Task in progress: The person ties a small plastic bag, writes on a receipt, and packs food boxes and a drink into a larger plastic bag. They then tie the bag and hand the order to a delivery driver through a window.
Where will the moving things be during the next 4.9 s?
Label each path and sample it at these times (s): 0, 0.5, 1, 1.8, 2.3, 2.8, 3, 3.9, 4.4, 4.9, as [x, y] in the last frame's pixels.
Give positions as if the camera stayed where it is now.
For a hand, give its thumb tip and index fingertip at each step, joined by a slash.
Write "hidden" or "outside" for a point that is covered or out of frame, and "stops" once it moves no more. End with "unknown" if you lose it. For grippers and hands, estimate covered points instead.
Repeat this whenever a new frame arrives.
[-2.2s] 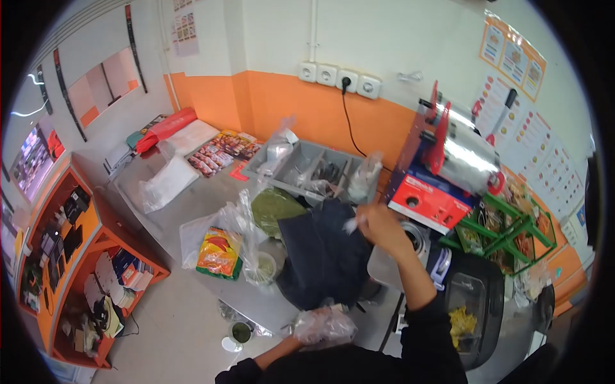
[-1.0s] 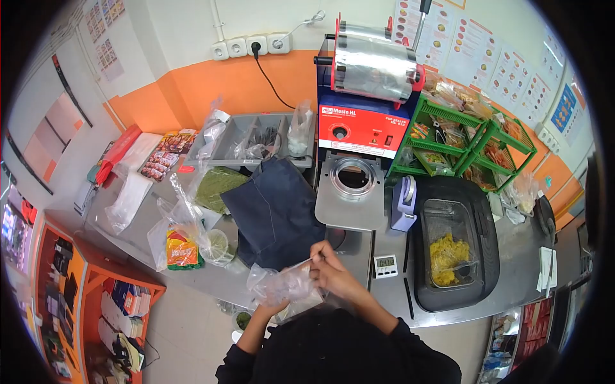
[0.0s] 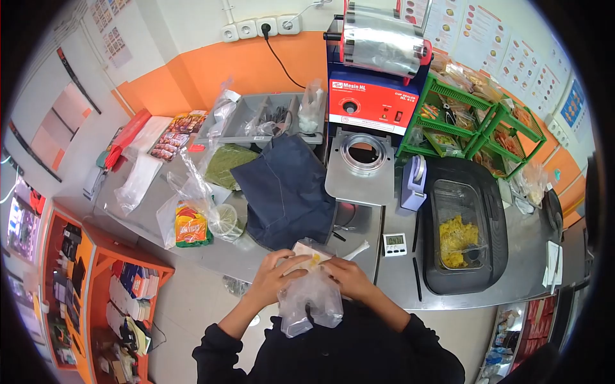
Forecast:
clear plastic bag with food boxes: [309, 283] [309, 272] [305, 269] [305, 269] [302, 272] [306, 271] [306, 271] [307, 271] [314, 270] [321, 260]
left hand: [300, 285]/[306, 273] [297, 273]/[302, 254] [307, 264]/[306, 253] [306, 264]/[307, 252] [309, 259]/[309, 254] [311, 260]/[308, 258] [310, 260]/[308, 257] [309, 263]/[307, 260] [309, 266]/[307, 256] [307, 272]/[306, 258]
right hand: [326, 275]/[320, 267] [328, 270]/[328, 253] [322, 274]/[316, 269] [321, 269]/[325, 264] [316, 280]/[310, 271] [315, 277]/[314, 273] [314, 277]/[314, 273] [316, 277]/[314, 272] [327, 282]/[329, 276] [308, 299]/[313, 293]

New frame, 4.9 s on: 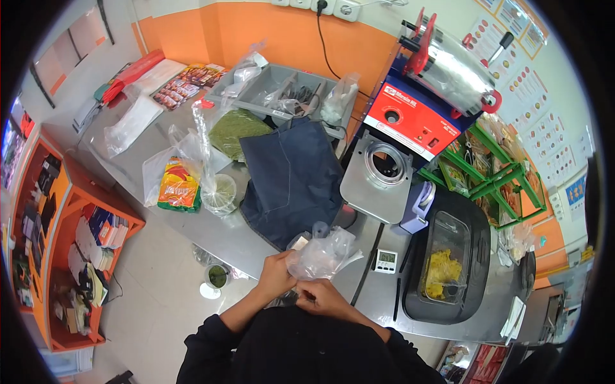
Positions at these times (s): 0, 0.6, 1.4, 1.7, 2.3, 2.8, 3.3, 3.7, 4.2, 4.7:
clear plastic bag with food boxes: [315, 261] [281, 243] stops
bagged cup of green drink: [220, 193] [220, 193] [220, 193] [220, 193] [220, 193] [220, 193] [220, 193] [221, 191] [302, 337] [352, 284]
bunch of white zip ties: [354, 257] [339, 268] [361, 282] [357, 283] [340, 256] [336, 252] [336, 252] [336, 252] [336, 252] hidden
single white zip tie: hidden hidden hidden hidden hidden [337, 281] [298, 261] [353, 226] [402, 262] [372, 297]
left hand: [301, 272]/[304, 257] [266, 233]/[294, 205] [351, 288]/[355, 283] [347, 287]/[351, 281] [334, 264]/[332, 256] [326, 268]/[335, 265] [211, 224]/[194, 204] [180, 148]/[183, 149] [179, 103]/[206, 86] [353, 267]/[358, 265]
right hand: [299, 302]/[305, 297] [336, 269]/[339, 261] [366, 294]/[374, 281] [368, 292]/[371, 284] [417, 265]/[413, 266] [352, 295]/[355, 288] [307, 270]/[304, 270] [367, 249]/[363, 251] [410, 279]/[405, 276] [371, 304]/[367, 306]

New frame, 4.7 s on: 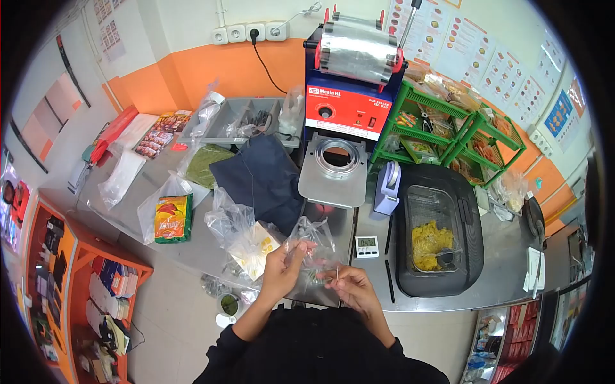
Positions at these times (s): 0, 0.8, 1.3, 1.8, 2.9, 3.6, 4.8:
clear plastic bag with food boxes: [247, 242] [247, 242] [247, 242] [247, 242] [249, 251] [250, 245] [251, 255]
bagged cup of green drink: [314, 264] [316, 261] [313, 266] [311, 267] [290, 272] stops
single white zip tie: [337, 274] [329, 250] [299, 231] [306, 247] [257, 243] hidden [259, 234]
left hand: [306, 246]/[314, 246] [298, 237]/[298, 236] [308, 249]/[310, 232] [303, 246]/[306, 228] [234, 240]/[228, 230] [248, 266]/[241, 234] [230, 230]/[249, 227]
right hand: [338, 281]/[335, 283] [340, 265]/[345, 266] [322, 262]/[327, 259] [314, 266]/[315, 258] [266, 248]/[264, 245] [256, 253]/[253, 249] [263, 236]/[262, 232]

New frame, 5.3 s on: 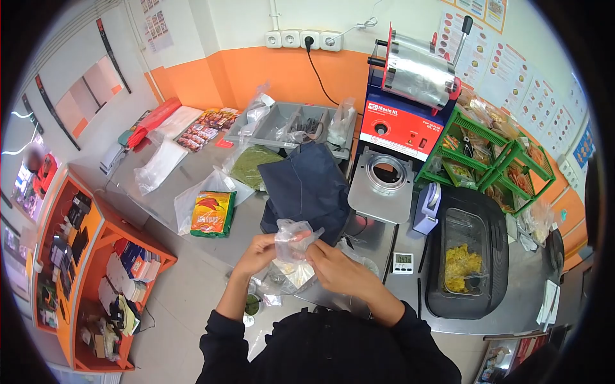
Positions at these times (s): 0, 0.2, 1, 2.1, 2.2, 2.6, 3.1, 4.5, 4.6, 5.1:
bagged cup of green drink: [357, 269] [357, 269] [357, 269] [357, 269] [357, 269] [357, 269] [357, 269] [339, 283] [333, 283] [324, 299]
left hand: [278, 252]/[294, 237] [289, 252]/[299, 236] [292, 246]/[283, 239] [300, 256]/[304, 248] [300, 256]/[304, 249] [301, 258]/[305, 251] [302, 252]/[299, 250] [315, 205]/[317, 217] [314, 201]/[315, 213] [324, 236]/[310, 245]
right hand: [314, 262]/[312, 256] [312, 264]/[310, 258] [313, 248]/[301, 239] [311, 258]/[310, 256] [310, 259]/[310, 257] [309, 255]/[311, 254] [311, 255]/[311, 251] [292, 306]/[291, 301] [287, 313]/[288, 310] [322, 242]/[316, 232]

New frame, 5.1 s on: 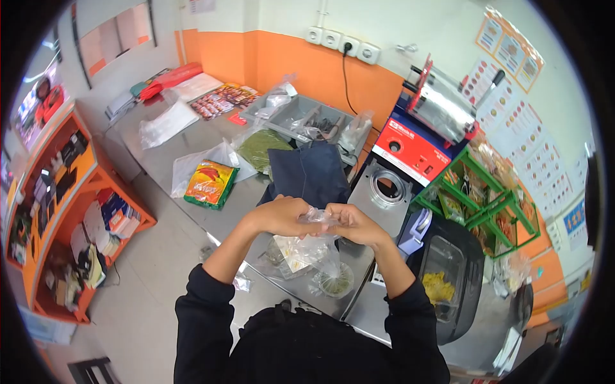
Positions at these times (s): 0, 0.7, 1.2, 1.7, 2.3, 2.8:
clear plastic bag with food boxes: [301, 252] [254, 308] [40, 279] [19, 209] [27, 139] [36, 129]
bagged cup of green drink: [334, 279] outside [55, 321] hidden hidden [26, 141]
left hand: [330, 227]/[311, 233] [214, 325]/[217, 320] [112, 287]/[128, 278] [38, 248]/[36, 230] [27, 154]/[22, 154] [36, 141]/[32, 142]
right hand: [323, 234]/[319, 223] [261, 233]/[271, 220] unknown

